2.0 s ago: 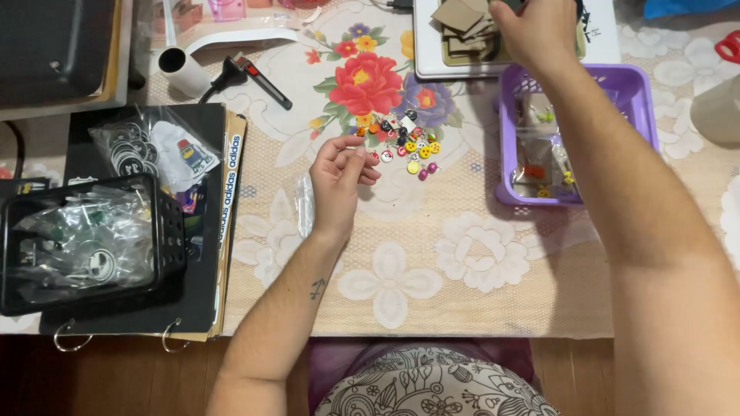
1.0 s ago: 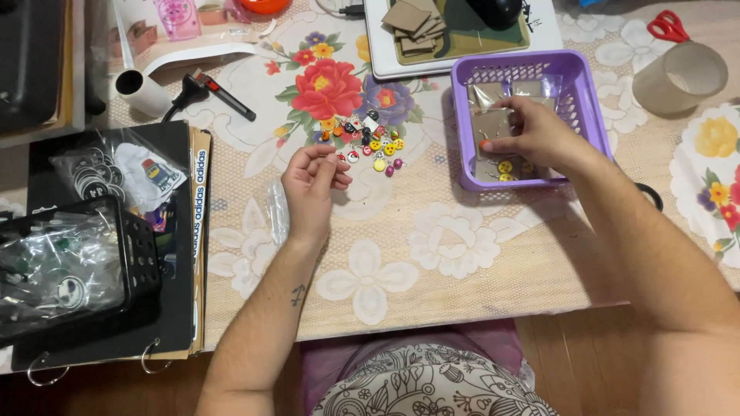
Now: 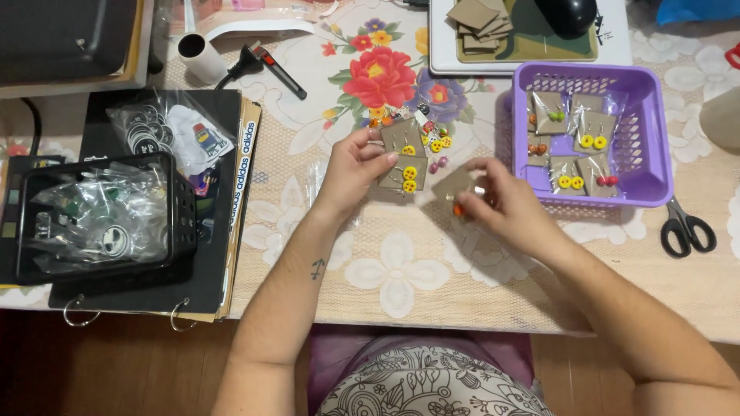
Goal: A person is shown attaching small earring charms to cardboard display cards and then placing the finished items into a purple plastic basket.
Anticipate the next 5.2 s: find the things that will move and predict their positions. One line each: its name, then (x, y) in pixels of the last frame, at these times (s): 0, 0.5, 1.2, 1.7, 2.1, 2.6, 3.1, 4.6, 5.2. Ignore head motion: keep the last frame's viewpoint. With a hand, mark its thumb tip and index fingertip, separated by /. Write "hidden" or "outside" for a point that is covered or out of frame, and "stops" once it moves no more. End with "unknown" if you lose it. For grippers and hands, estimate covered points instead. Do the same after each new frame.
brown cardboard earring card: (401, 139) (433, 172) (419, 146) (404, 131) (425, 152) (432, 155) (434, 153) (432, 106) (468, 112)
brown cardboard earring card: (402, 174) (415, 208) stops
brown cardboard earring card: (456, 194) (456, 216) stops
small clear plastic bag: (401, 132) (433, 168) (416, 146) (402, 133) (409, 148) (414, 148) (411, 151) hidden hidden
small clear plastic bag: (399, 174) (408, 205) stops
small clear plastic bag: (458, 191) (461, 207) stops
yellow button earring: (409, 150) (436, 186) (429, 148) (418, 135) (422, 155) (430, 159) (432, 156) (428, 119) (439, 135)
yellow button earring: hidden (422, 188) (432, 157) (408, 136) (426, 165) (436, 168) (438, 165) (410, 125) hidden
yellow button earring: (409, 173) (424, 208) stops
yellow button earring: (409, 186) (421, 220) stops
left hand: (398, 158)/(389, 143) (430, 203)/(429, 162) (399, 154)/(389, 134) (405, 158)/(400, 147) (394, 143)/(377, 136) (410, 152)/(403, 159) (386, 162)/(409, 149) (428, 84)/(429, 93) (464, 110)/(460, 125)
right hand: (457, 204)/(463, 173) (435, 195)/(442, 187) (439, 149)/(437, 146) (413, 109)/(410, 108) (443, 158)/(444, 154) (453, 159)/(454, 155) (454, 159)/(454, 154) (454, 110)/(446, 102) (473, 109)/(477, 122)

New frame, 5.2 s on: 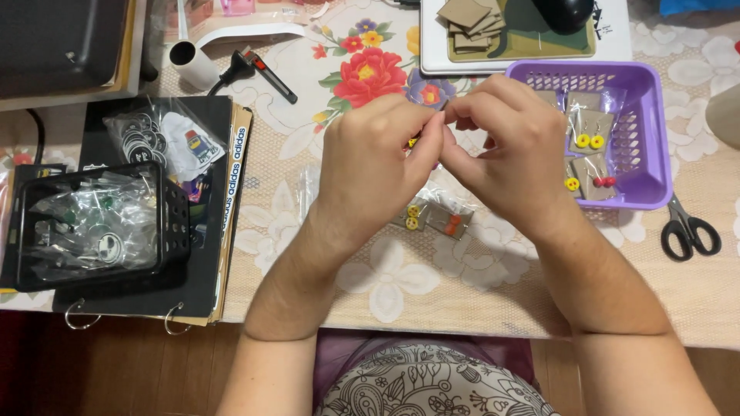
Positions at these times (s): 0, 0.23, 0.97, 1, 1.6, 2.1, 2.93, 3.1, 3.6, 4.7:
brown cardboard earring card: (440, 119) (455, 121) (367, 76) (367, 78) (405, 84) (399, 94) (386, 79) (392, 87) (408, 120) hidden
yellow button earring: hidden hidden (349, 113) (351, 114) (375, 116) (396, 118) hidden hidden hidden hidden
left hand: (435, 117)/(433, 132) (434, 105)/(437, 126) (343, 56)/(344, 82) (345, 57)/(344, 83) (394, 87)/(392, 111) (392, 83)/(389, 110) (363, 59)/(371, 58) (375, 72)/(385, 64) (388, 102)/(393, 97) (336, 66)/(348, 57)
right hand: (448, 115)/(452, 129) (441, 112)/(450, 126) (429, 135)/(425, 140) (429, 130)/(427, 137) (403, 110)/(406, 121) (409, 98)/(410, 108) (403, 81)/(401, 75) (406, 84)/(405, 74) (431, 117)/(427, 101) (424, 91)/(434, 67)

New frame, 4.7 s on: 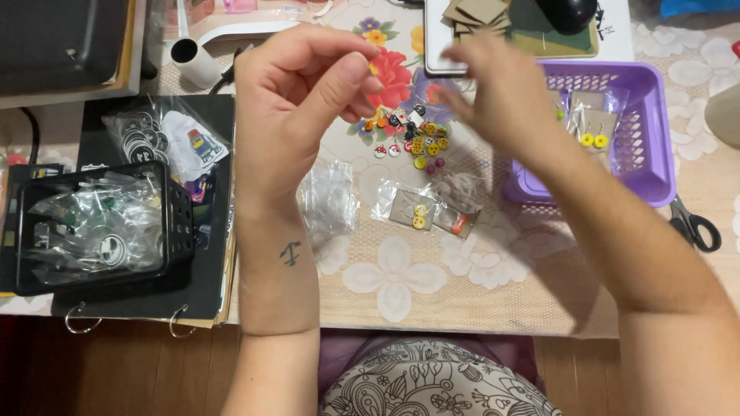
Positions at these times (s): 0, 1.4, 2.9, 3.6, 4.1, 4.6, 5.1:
brown cardboard earring card: (412, 210) (405, 155) (283, 98) (470, 80) (493, 99) (474, 106) (466, 87)
small clear plastic bag: (404, 207) (431, 137) (330, 197) hidden hidden hidden hidden
yellow button earring: (420, 211) (418, 167) (305, 117) (456, 98) (465, 102) (475, 106) (484, 110)
yellow button earring: (419, 223) (404, 164) (284, 106) (451, 102) (439, 157) (447, 144) (426, 124)
left hand: (362, 61)/(372, 52) (402, 173)/(400, 151) (292, 108)/(278, 96) (441, 77)/(457, 76) (477, 105)/(478, 116) (471, 97)/(471, 107) (441, 85)/(428, 117)
right hand: (433, 88)/(442, 65) (441, 135)/(443, 127) (327, 249)/(338, 188) (469, 83)/(479, 96) (488, 98)/(487, 113) (482, 101)/(489, 116) (490, 84)/(498, 93)

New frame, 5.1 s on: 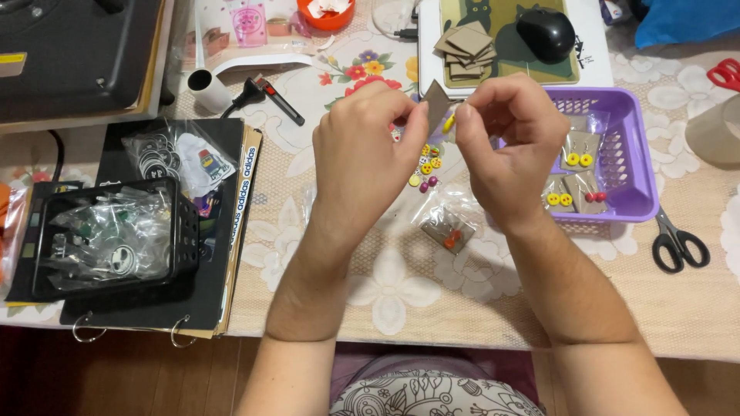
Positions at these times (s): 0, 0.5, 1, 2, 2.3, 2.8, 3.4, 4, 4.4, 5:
brown cardboard earring card: (435, 104) (390, 85) (401, 96) (398, 96) (392, 95) (415, 101) (440, 103) (474, 41) (475, 31) (483, 34)
yellow button earring: (403, 135) (391, 118) (402, 136) (412, 143) hidden hidden hidden hidden hidden hidden
left hand: (421, 105)/(411, 133) (378, 85)/(375, 111) (396, 96)/(380, 129) (386, 90)/(372, 120) (379, 89)/(362, 122) (404, 93)/(397, 98) (427, 91)/(429, 89) (422, 72)/(397, 32) (384, 55)/(380, 31) (439, 218)/(445, 195)
right hand: (461, 104)/(469, 111) (424, 138)/(430, 142) (412, 120)/(414, 114) (422, 132)/(423, 136) (427, 146)/(423, 145) (427, 114)/(419, 104) (453, 106)/(457, 94) (504, 47)/(518, 30) (500, 32)/(497, 27) (455, 243)/(464, 210)

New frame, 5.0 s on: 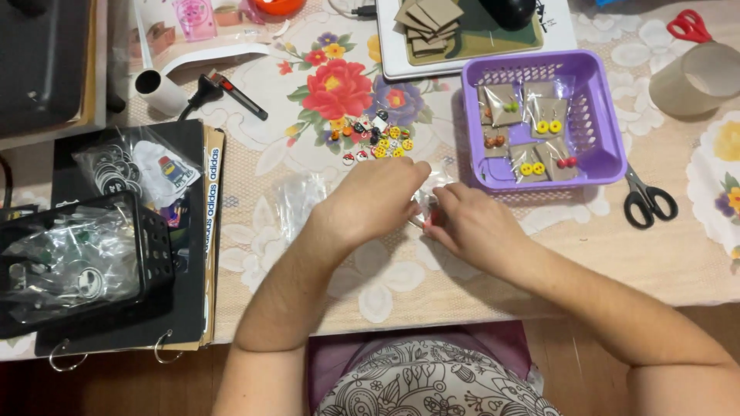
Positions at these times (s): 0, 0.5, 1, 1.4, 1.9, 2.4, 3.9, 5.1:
brown cardboard earring card: (425, 213) (415, 211) (403, 197) (393, 196) (386, 190) (402, 218) (394, 223) (394, 223)
small clear plastic bag: (430, 196) (416, 202) (406, 192) (405, 182) (424, 133) (444, 133) (406, 65) (383, 130)
orange button earring: hidden hidden hidden hidden (402, 203) (402, 219) (395, 221) (395, 221)
orange button earring: hidden hidden hidden hidden (379, 193) (392, 249) (385, 250) (385, 250)
left hand: (412, 207)/(416, 183) (403, 221)/(407, 180) (386, 207)/(375, 154) (408, 216)/(407, 181) (394, 203)/(395, 197) (416, 236)/(413, 191) (375, 132)/(363, 86) (394, 149)/(313, 71)
right hand: (432, 230)/(437, 195) (427, 234)/(431, 213) (426, 193)/(420, 162) (413, 173)/(398, 137) (436, 115)/(442, 97) (461, 141)/(482, 118) (453, 66)/(460, 61) (402, 153)/(413, 157)

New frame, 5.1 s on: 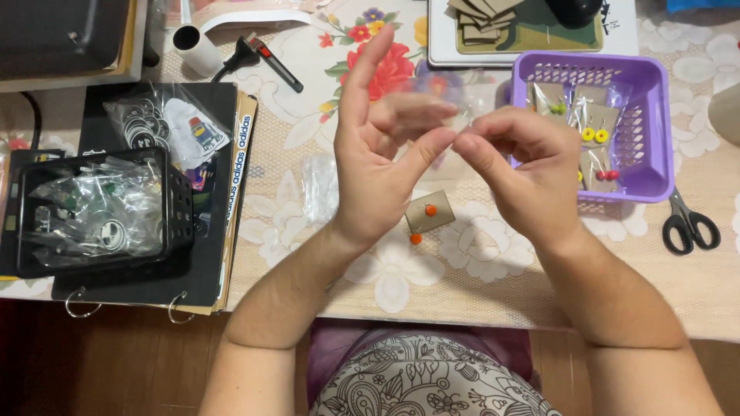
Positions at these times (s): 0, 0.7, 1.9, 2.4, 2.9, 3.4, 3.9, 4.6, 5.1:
brown cardboard earring card: (429, 211) (429, 211) (429, 211) (425, 204) (432, 168) (434, 149) (434, 164) stops
small clear plastic bag: (458, 106) (369, 190) (327, 182) (333, 181) stops
orange button earring: (431, 210) (431, 210) (431, 210) (434, 206) (434, 178) (436, 164) hidden hidden hidden
orange button earring: (416, 239) (416, 239) (416, 239) (416, 232) (410, 200) hidden hidden (431, 193) (431, 193)
left hand: (456, 131)/(380, 36) (363, 174)/(363, 145) (377, 204)/(354, 159) (371, 191)/(353, 153) (427, 164)/(430, 146) (427, 155)/(429, 159) (434, 166)/(431, 169) (426, 168)/(421, 185) (427, 172)/(419, 187)
right hand: (457, 138)/(467, 144) (386, 162)/(386, 160) (429, 173)/(428, 154) (441, 221)/(433, 184) (444, 160)/(432, 152) (440, 154)/(446, 146) (433, 164)/(440, 162) (435, 165)/(437, 164) (441, 164)/(443, 166)

